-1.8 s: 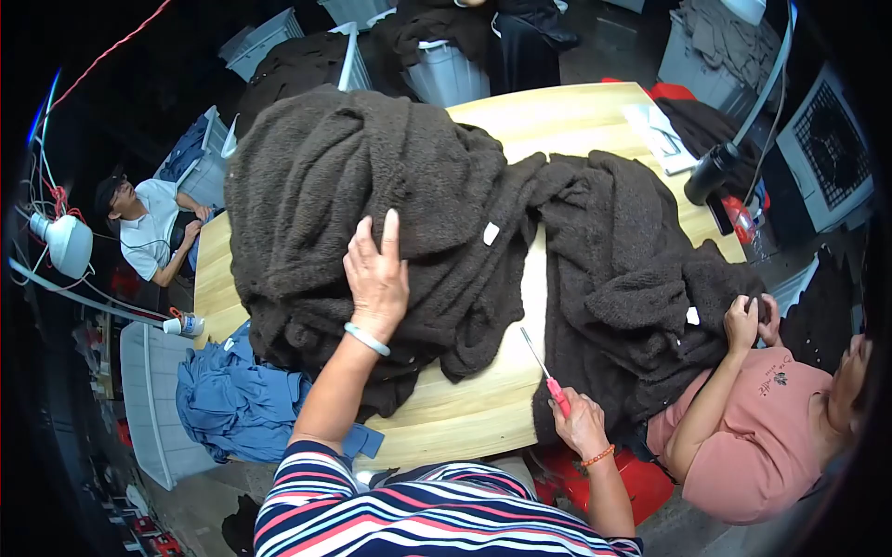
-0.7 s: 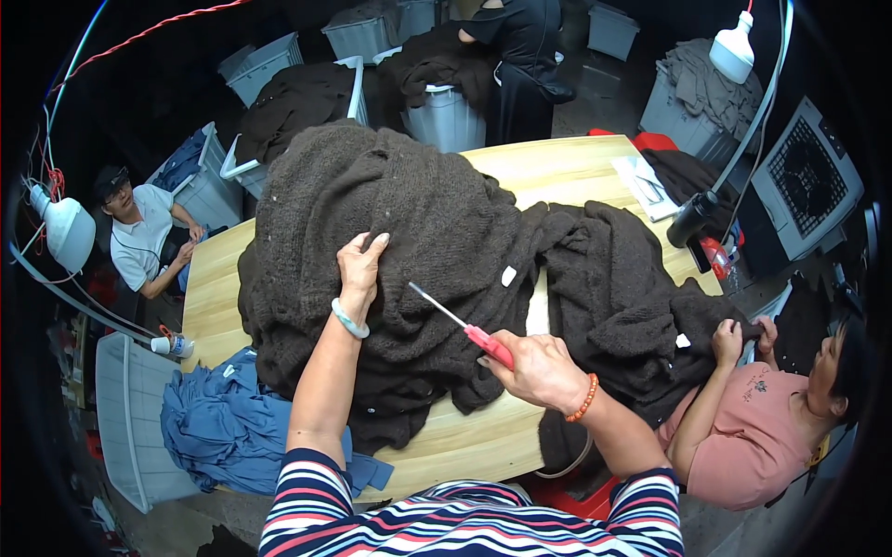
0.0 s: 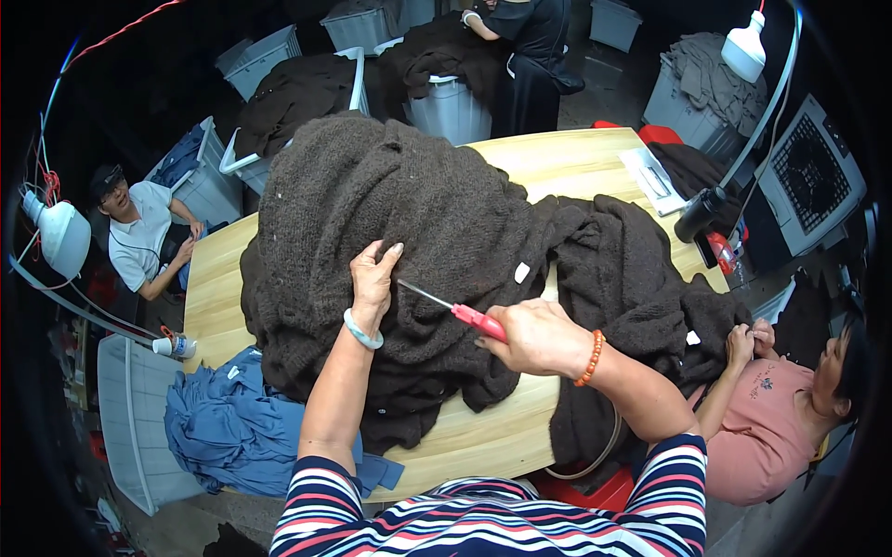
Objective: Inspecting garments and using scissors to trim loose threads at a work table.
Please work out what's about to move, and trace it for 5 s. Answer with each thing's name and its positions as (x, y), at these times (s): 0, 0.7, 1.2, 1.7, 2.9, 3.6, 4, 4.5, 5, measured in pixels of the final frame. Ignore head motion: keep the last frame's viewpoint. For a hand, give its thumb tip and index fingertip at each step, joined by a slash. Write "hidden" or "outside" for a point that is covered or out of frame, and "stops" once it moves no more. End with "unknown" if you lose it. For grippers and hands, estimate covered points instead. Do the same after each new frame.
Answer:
red-handled tool with long metal tip: (460, 311) (489, 229) (482, 228) (496, 231) (518, 274) (550, 288) (515, 314) (499, 327) (505, 312)
dark brown knit cardigan: (404, 226) (410, 217) (411, 223) (412, 227) (403, 232) (417, 225) (417, 231) stops
left hand: (399, 246)/(400, 239) (413, 175)/(407, 170) (411, 200)/(410, 189) (419, 156)/(407, 158) (328, 280)/(311, 259) (469, 277)/(467, 258) (419, 240)/(415, 236) (424, 277)/(425, 269) (439, 223)/(434, 182)
right hand: (483, 341)/(500, 329) (499, 267)/(517, 259) (496, 261)/(509, 255) (507, 264)/(519, 259) (524, 302)/(532, 298) (552, 317)/(560, 313) (528, 344)/(536, 331) (520, 352)/(532, 344) (517, 341)/(529, 332)

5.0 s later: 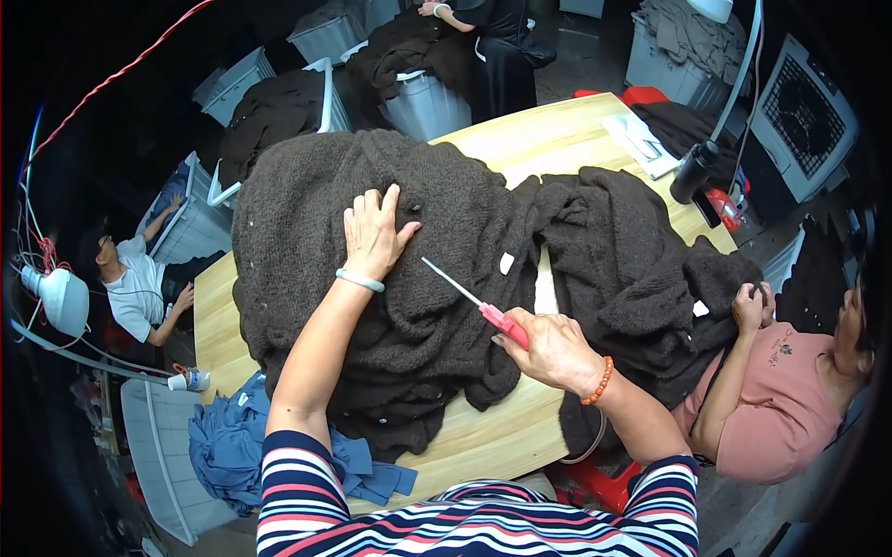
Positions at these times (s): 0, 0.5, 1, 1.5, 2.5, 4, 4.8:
red-handled tool with long metal tip: (486, 309) (480, 299) (499, 309) (479, 283) (498, 282) (493, 275) (499, 275)
left hand: (412, 225)/(398, 185) (403, 220)/(401, 216) (415, 223)/(417, 194) (421, 228)/(413, 224) (427, 213)/(421, 207) (419, 220)/(407, 211) (427, 212)/(410, 188)
right hand: (502, 338)/(515, 326) (500, 323)/(514, 313) (512, 337)/(525, 327) (498, 309)/(510, 302) (507, 313)/(523, 305) (502, 308)/(518, 301) (507, 304)/(524, 301)

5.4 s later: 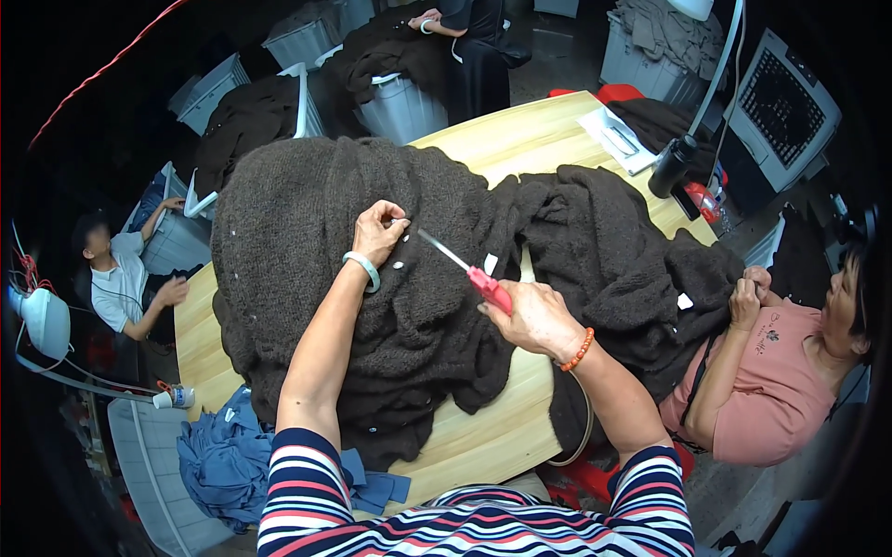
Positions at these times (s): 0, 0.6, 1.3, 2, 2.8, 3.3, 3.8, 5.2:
red-handled tool with long metal tip: (475, 276) (490, 288) (490, 350) (527, 355) (571, 381) (383, 370) (347, 360) (318, 281)
dark brown knit cardigan: (379, 246) (382, 246) (383, 251) (411, 244) (601, 256) stops
dark brown knit cardigan: hidden hidden hidden hidden (337, 275) (340, 270) (311, 274) (332, 257)
left hand: (406, 222)/(401, 217) (409, 248)/(395, 220) (390, 300)/(387, 272) (379, 221)/(384, 204) (554, 286)/(560, 265) (282, 309)/(275, 304) (278, 324)/(279, 314) (277, 239)/(276, 240)
right hand: (486, 308)/(500, 301) (499, 320)/(512, 314) (505, 378)/(518, 370) (535, 378)/(545, 372) (574, 402)/(578, 393) (402, 397)/(411, 380) (361, 389)/(374, 373) (332, 313)/(354, 304)

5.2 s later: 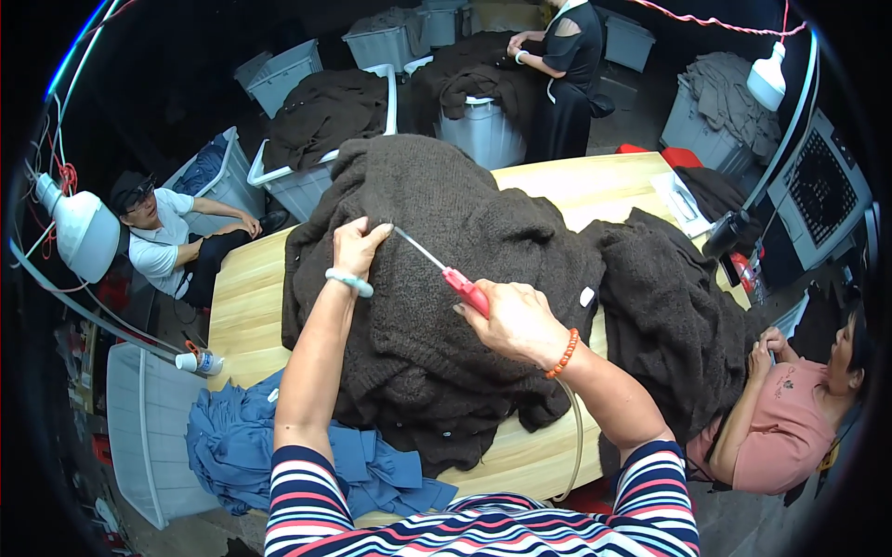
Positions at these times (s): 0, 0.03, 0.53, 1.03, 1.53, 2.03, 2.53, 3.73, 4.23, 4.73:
red-handled tool with long metal tip: (452, 276) (450, 275) (441, 293) (465, 412) (610, 404) (604, 384) (555, 305) (547, 318) (474, 321) (527, 338)
dark brown knit cardigan: (439, 258) (442, 255) (439, 255) (451, 271) (473, 274) (447, 251) (485, 265) (461, 238) (451, 243) (493, 263)
left hand: (386, 226)/(384, 227) (387, 228)/(385, 230) (375, 238)/(373, 236) (342, 289)/(336, 277) (536, 368)/(543, 360) (305, 303)/(308, 269) (327, 261)/(331, 261) (480, 271)/(475, 270) (397, 251)/(411, 249) (375, 303)/(353, 272)
right hand: (463, 309)/(480, 306) (462, 309)/(479, 304) (453, 330)/(468, 320) (493, 433)/(501, 418) (609, 422)/(613, 414) (604, 404)/(606, 394) (553, 334)/(556, 313) (559, 342)/(570, 335) (494, 349)/(509, 337) (533, 365)/(547, 354)

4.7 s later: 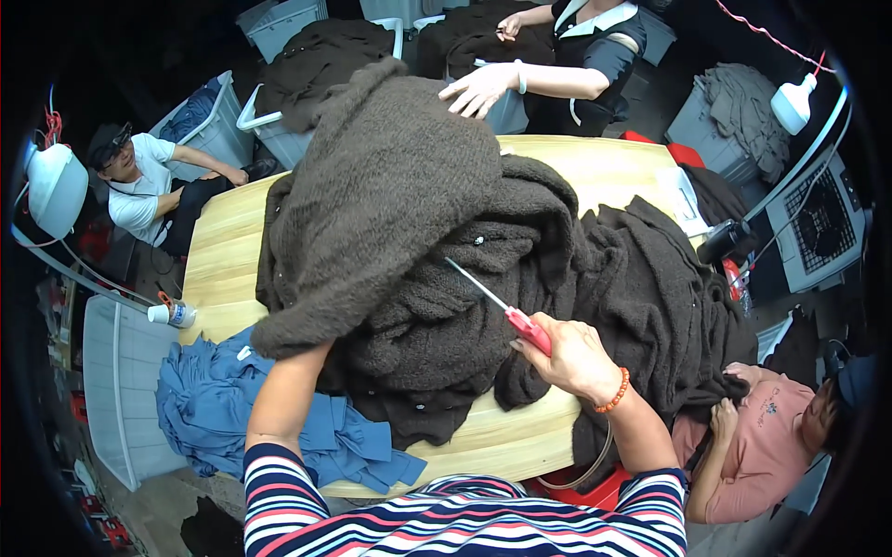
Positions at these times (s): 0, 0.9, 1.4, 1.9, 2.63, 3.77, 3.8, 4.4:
red-handled tool with long metal tip: (513, 316) (446, 308) (488, 352) (569, 374) (647, 391) (614, 301) (621, 302) (543, 250)
dark brown knit cardigan: (481, 230) (463, 217) (468, 223) (618, 242) (653, 294) stops
dark brown knit cardigan: (383, 195) (383, 195) (383, 195) (383, 195) (387, 162) (458, 157) (473, 167) (502, 253)
left hand: (351, 263)/(330, 227) (367, 235)/(364, 226) (406, 248)/(404, 234) (687, 418)/(701, 404) (314, 271)/(299, 231) (495, 226)/(499, 207) (520, 258)/(528, 238) (486, 330)/(496, 306)
right hand: (518, 346)/(533, 336) (466, 340)/(484, 326) (503, 380)/(514, 366) (672, 347)/(676, 333) (636, 407)/(650, 382) (605, 325)/(615, 302) (608, 325)/(618, 301) (548, 276)/(554, 255)

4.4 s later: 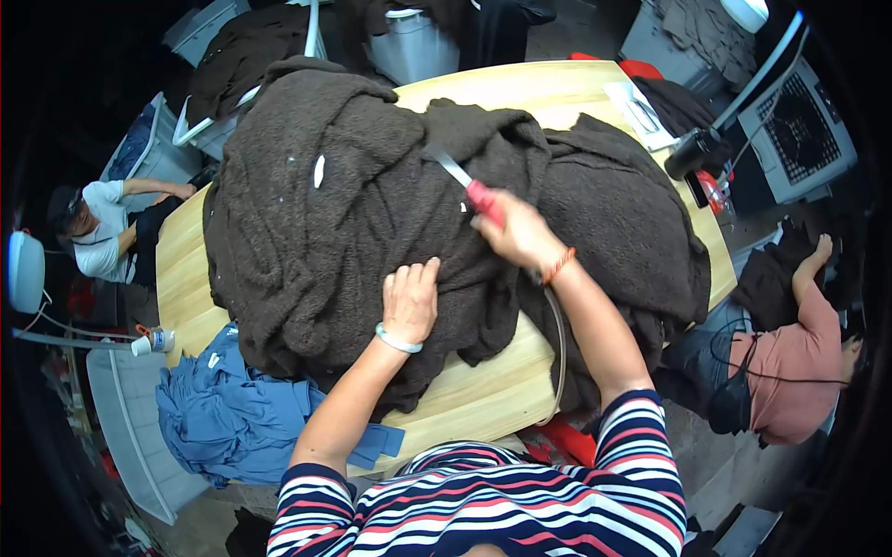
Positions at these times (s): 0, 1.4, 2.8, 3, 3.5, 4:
red-handled tool with long metal tip: (475, 191) (530, 303) (531, 284) (528, 282) (548, 259) (544, 260)
left hand: (431, 286)/(436, 260) (449, 270)/(448, 258) (464, 222)/(452, 227) (456, 224)/(455, 222) (480, 192)/(465, 196) (467, 202)/(464, 200)
right hand: (485, 218)/(489, 194) (541, 338)/(544, 320) (542, 312)/(543, 294) (538, 312)/(540, 295) (554, 284)/(560, 272) (549, 288)/(553, 275)

